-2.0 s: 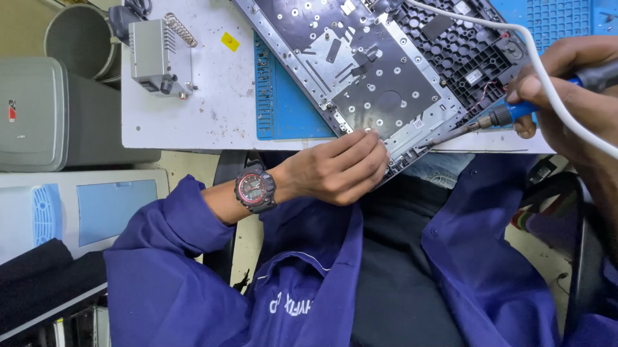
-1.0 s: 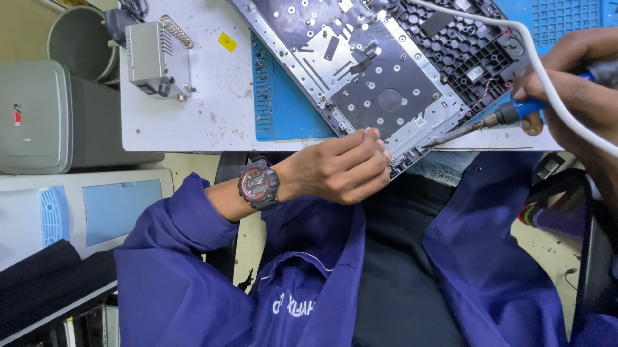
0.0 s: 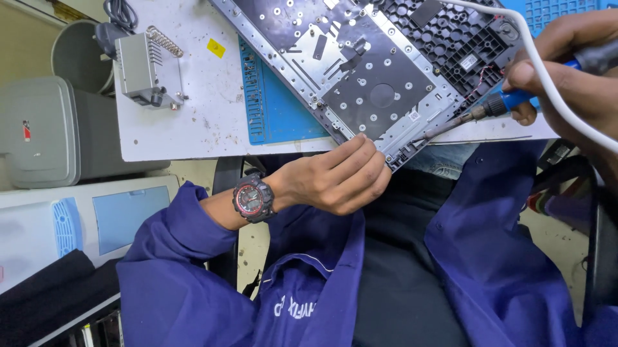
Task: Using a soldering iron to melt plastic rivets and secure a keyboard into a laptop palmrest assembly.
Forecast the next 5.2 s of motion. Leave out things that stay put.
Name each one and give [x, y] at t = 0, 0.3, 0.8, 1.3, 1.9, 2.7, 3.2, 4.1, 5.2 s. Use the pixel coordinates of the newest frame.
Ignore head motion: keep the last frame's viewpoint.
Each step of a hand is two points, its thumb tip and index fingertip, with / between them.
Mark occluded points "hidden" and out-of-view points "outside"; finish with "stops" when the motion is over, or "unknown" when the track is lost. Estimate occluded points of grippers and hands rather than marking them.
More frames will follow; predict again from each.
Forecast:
blue and black soldering iron: [517, 98] [518, 96] [513, 99] [530, 52] [520, 58] [525, 59] [553, 30] outside [530, 90]
left hand: [387, 176]/[384, 167] [373, 178]/[371, 178] [364, 176]/[358, 177] [369, 170]/[365, 171] [382, 167]/[377, 161] [395, 145]/[378, 157] [394, 153]/[382, 159] [409, 142]/[402, 143] [427, 135]/[429, 121]
right hand: [503, 70]/[506, 79] [506, 67]/[509, 74] [478, 130]/[481, 100] [520, 33]/[524, 38] [501, 46]/[507, 50] [497, 57]/[505, 57] [538, 13]/[552, 19] [611, 83]/[596, 49] [445, 121]/[465, 135]

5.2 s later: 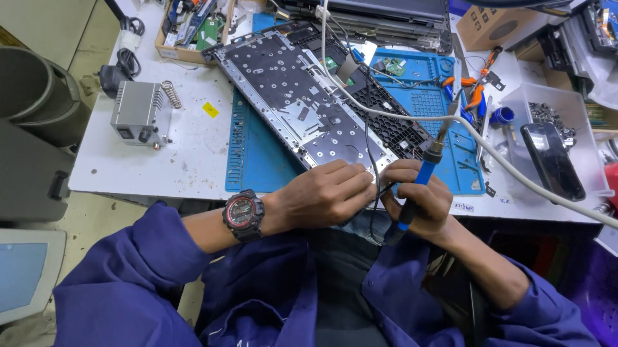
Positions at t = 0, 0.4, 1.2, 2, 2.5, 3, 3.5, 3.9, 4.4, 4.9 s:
blue and black soldering iron: [426, 172] [419, 175] [423, 169] [427, 160] [423, 160] [426, 162] [417, 166] [410, 167] stops
left hand: [375, 194]/[373, 186] [373, 194]/[371, 187] [370, 196]/[378, 189] [353, 202]/[370, 196] [350, 206]/[362, 203] [337, 204]/[356, 201] [347, 205]/[352, 200] [349, 206]/[342, 207] [343, 211]/[344, 211] [341, 212]/[342, 211]
right hand: [380, 189]/[395, 197] [378, 191]/[390, 200] [387, 178]/[393, 188] [389, 179]/[400, 185] [386, 181]/[397, 188] [396, 183]/[405, 187] [385, 184]/[392, 188] [384, 187]/[387, 189] [394, 186]/[394, 190] [393, 187]/[393, 189]

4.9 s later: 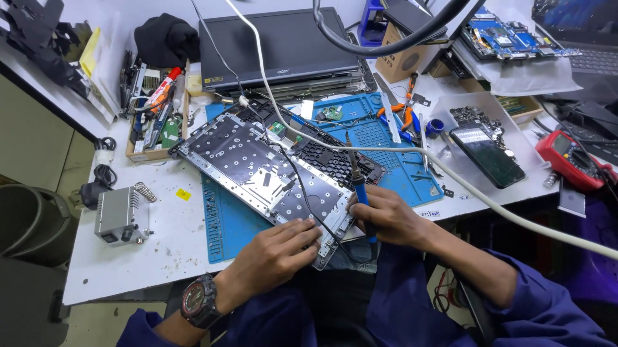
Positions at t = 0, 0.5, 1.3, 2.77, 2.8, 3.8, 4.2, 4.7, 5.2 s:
blue and black soldering iron: [361, 193] [359, 194] [359, 194] [371, 180] [374, 177] [398, 179] [396, 171] [379, 188] [379, 188]
right hand: [355, 214]/[355, 216] [355, 211]/[355, 217] [352, 210]/[355, 217] [358, 228]/[365, 214] [360, 229]/[367, 213] [410, 166]/[387, 177] [375, 178]/[379, 170] [361, 202]/[362, 195] [360, 202]/[363, 196]

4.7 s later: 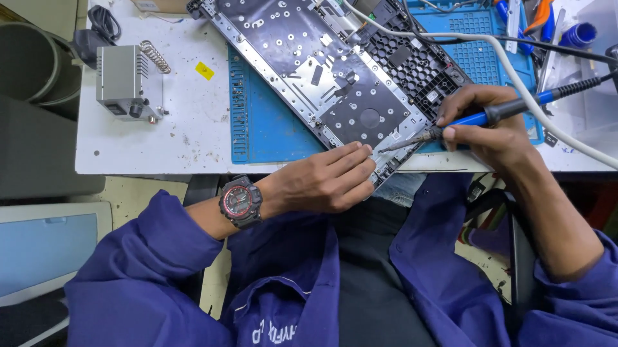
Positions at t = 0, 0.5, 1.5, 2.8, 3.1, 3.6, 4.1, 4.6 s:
left hand: [372, 178]/[362, 180] [371, 178]/[359, 181] [371, 178]/[361, 182] [368, 189]/[362, 184] [367, 189]/[362, 184] [366, 189]/[359, 185] [366, 186]/[359, 186] [371, 189]/[362, 183]
right hand: [441, 134]/[445, 124] [438, 134]/[443, 126] [450, 121]/[448, 116] [442, 128]/[442, 122] [443, 130]/[443, 124] [460, 122]/[458, 116] [448, 128]/[446, 121] [448, 129]/[450, 118]

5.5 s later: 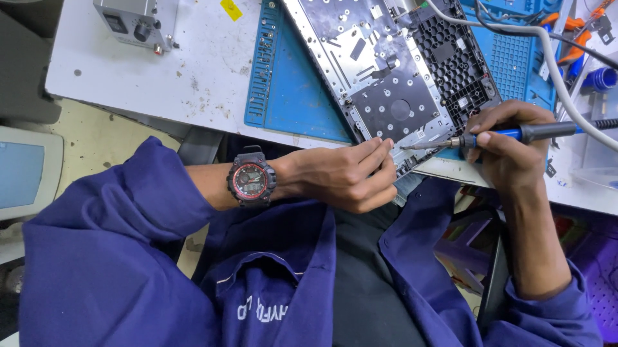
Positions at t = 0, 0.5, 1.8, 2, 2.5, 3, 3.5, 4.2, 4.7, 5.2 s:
blue and black soldering iron: [504, 136] [510, 123] [499, 125] [502, 124] [501, 125] [500, 125] [500, 125] [499, 125] [503, 122] [505, 137]
right hand: [476, 139]/[480, 132] [487, 130]/[490, 122] [472, 133]/[477, 122] [475, 133]/[478, 123] [473, 133]/[477, 123] [473, 133]/[476, 123] [472, 133]/[477, 124] [470, 134]/[475, 123] [474, 126]/[479, 120] [471, 141]/[480, 132]

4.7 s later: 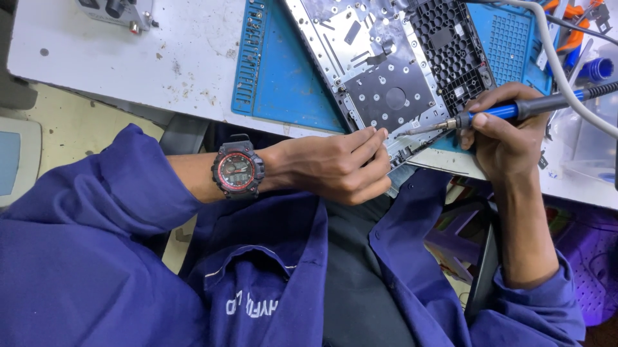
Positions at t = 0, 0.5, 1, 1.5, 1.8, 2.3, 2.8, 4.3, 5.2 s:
blue and black soldering iron: [500, 113] [502, 128] [500, 118] [504, 112] [489, 118] [493, 117] [492, 119] [493, 118] [498, 117]
left hand: [384, 170]/[372, 166] [383, 170]/[373, 165] [384, 168]/[371, 167] outside outside outside outside [392, 148]/[389, 148] [390, 142]/[387, 148]
right hand: [471, 117]/[476, 110] [467, 132]/[476, 123] [471, 122]/[482, 114] [480, 117]/[485, 110] [473, 120]/[479, 113] [468, 120]/[471, 115] [471, 119]/[477, 112] [463, 118]/[470, 115] [468, 118]/[473, 114]

